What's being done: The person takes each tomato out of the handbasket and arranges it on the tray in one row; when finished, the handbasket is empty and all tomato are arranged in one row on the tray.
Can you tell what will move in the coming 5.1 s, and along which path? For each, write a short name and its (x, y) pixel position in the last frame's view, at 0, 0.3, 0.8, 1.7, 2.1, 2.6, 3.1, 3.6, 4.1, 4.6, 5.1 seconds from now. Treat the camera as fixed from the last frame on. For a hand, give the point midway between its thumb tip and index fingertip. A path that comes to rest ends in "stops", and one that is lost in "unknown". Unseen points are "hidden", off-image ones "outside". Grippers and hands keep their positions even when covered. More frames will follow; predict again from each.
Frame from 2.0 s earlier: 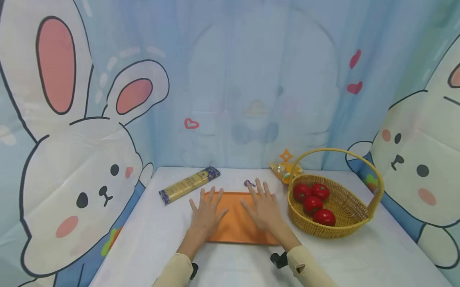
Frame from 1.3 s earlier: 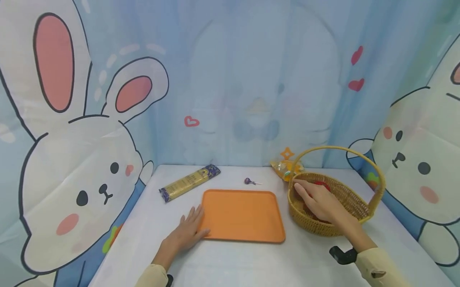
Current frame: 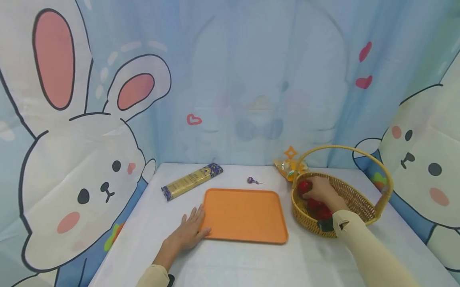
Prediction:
red tomato: (305, 187) (305, 188) (305, 186) (300, 186) (274, 197) (239, 210) (223, 213) (215, 209) stops
right hand: (314, 188) (313, 187) (311, 187) (304, 183) (281, 193) (248, 206) (233, 208) (225, 204) (225, 203) (262, 195) (331, 182)

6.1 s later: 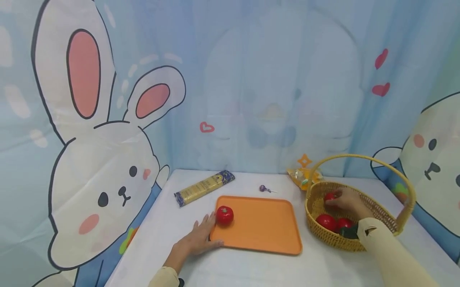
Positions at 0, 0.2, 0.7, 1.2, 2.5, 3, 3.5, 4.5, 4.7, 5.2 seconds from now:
red tomato: (332, 199) (331, 200) (327, 196) (320, 193) (255, 209) (246, 215) stops
right hand: (340, 196) (340, 197) (336, 192) (327, 190) (267, 205) (257, 211) (256, 212) (333, 209) (335, 192) (334, 191)

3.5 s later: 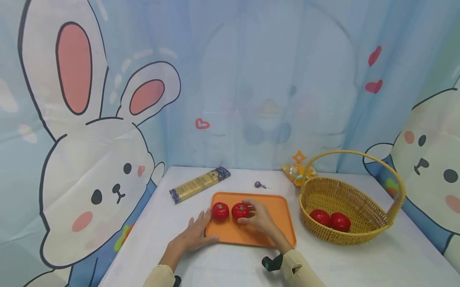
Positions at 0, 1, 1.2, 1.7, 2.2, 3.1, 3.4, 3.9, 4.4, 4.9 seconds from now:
red tomato: (320, 218) (320, 218) (320, 218) (320, 218) (316, 198) (313, 202) (310, 196) (295, 197) (271, 208) (263, 213)
right hand: (252, 208) (327, 205) (329, 188) (328, 186) (320, 192) (324, 198) (317, 192) (304, 188) (278, 204) (270, 209)

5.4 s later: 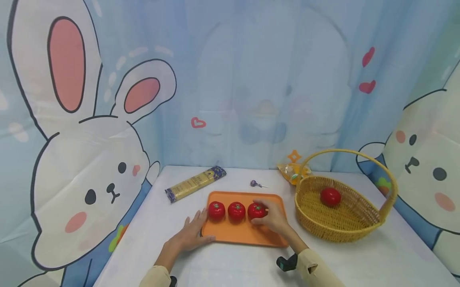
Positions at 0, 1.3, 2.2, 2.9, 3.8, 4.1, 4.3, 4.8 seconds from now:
red tomato: (330, 197) (330, 197) (328, 197) (321, 196) (303, 199) (294, 203) (286, 207) (279, 211)
right hand: (265, 207) (330, 174) (341, 192) (329, 192) (308, 193) (299, 199) (293, 204) (287, 206)

